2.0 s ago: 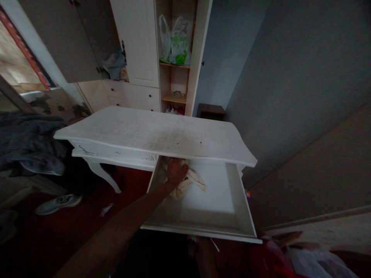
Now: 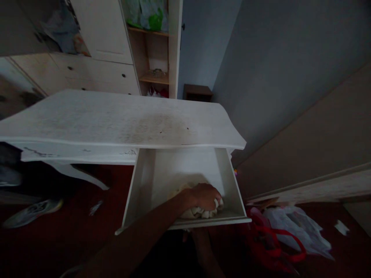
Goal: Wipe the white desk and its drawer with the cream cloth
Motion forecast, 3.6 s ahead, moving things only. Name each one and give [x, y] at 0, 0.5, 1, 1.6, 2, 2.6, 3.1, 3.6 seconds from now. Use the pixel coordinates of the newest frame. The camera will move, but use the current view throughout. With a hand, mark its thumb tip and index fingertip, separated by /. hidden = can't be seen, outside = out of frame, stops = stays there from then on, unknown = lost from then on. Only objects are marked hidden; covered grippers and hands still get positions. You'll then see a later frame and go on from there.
cream cloth: [201, 207] [164, 189] [155, 168] [157, 197] [180, 195] [205, 193] [213, 193] [223, 166]
white desk drawer: [183, 188] [186, 188] [190, 189] [194, 189] [189, 189] [180, 188] stops
left hand: [211, 206]/[218, 207] [161, 210]/[166, 185] [147, 164]/[156, 153] [143, 212]/[158, 199] unknown

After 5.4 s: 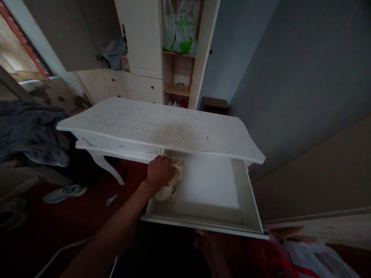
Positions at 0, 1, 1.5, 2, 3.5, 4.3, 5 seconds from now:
cream cloth: [172, 180] [178, 168] [183, 163] [203, 164] [230, 213] [195, 127] [189, 128]
left hand: [170, 166]/[170, 165] [187, 187]/[190, 167] [182, 161]/[177, 152] [205, 158]/[201, 153] [229, 198]/[235, 200] [197, 129]/[198, 116] [156, 129]/[157, 126]
right hand: [204, 228]/[198, 229] [201, 234]/[197, 236] [202, 234]/[198, 237] [200, 231]/[195, 228] [205, 233]/[196, 233] [204, 235]/[197, 238] [206, 236]/[196, 239]

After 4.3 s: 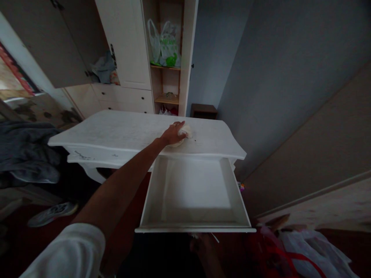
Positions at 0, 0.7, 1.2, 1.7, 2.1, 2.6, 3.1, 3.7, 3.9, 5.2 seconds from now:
cream cloth: [183, 133] [178, 134] [178, 134] [178, 134] [178, 134] [178, 134] [178, 134] [178, 134] [178, 134] [181, 143]
white desk drawer: [195, 195] [195, 193] [195, 191] [193, 178] [193, 167] [192, 163] [192, 161] stops
left hand: [185, 134]/[185, 122] [148, 138]/[148, 135] [148, 137]/[149, 136] [147, 137]/[148, 136] [147, 137]/[148, 137] [147, 137]/[149, 138] [147, 137]/[149, 137] [147, 137]/[148, 137] [146, 137]/[148, 137] [177, 148]/[180, 137]
right hand: [198, 230]/[192, 235] [200, 231]/[192, 236] [201, 222]/[196, 227] [197, 191]/[192, 197] [195, 170]/[190, 175] [194, 161]/[189, 164] [194, 159]/[188, 163] [220, 136]/[219, 140] [228, 134]/[228, 136] [231, 135]/[230, 139]

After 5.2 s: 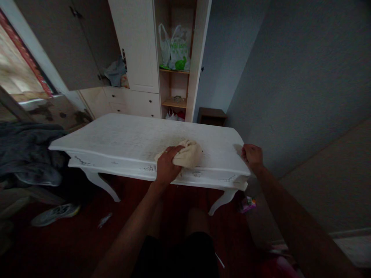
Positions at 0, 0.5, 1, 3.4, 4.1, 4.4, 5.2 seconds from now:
cream cloth: [185, 155] [164, 177] [194, 182] hidden [200, 196] [189, 193] [163, 187]
left hand: [181, 161]/[184, 148] [159, 180]/[156, 168] [191, 186]/[190, 170] unknown

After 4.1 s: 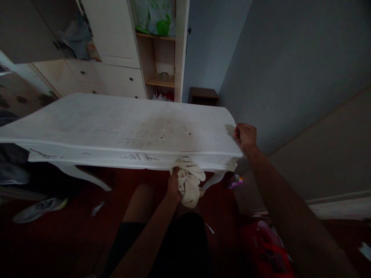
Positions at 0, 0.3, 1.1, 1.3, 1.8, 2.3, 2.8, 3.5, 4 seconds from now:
cream cloth: [189, 181] [178, 179] [148, 175] [150, 184] [141, 158] [189, 114] [189, 129] stops
right hand: [236, 125]/[236, 130] [235, 124]/[236, 130] [236, 126]/[236, 131] [236, 127]/[235, 131] [235, 126]/[236, 131] [237, 126]/[235, 130] [236, 126]/[234, 131] [236, 126]/[234, 131] [232, 129]/[230, 135]

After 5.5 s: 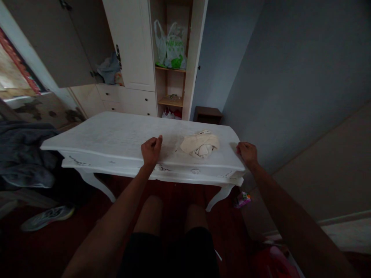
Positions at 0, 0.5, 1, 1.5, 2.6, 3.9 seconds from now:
white desk drawer: [197, 172] [197, 172] [197, 173] [196, 181] hidden [200, 213]
left hand: [161, 138]/[158, 148] [190, 172]/[192, 178] [197, 169]/[198, 174] [200, 187]/[199, 197] unknown

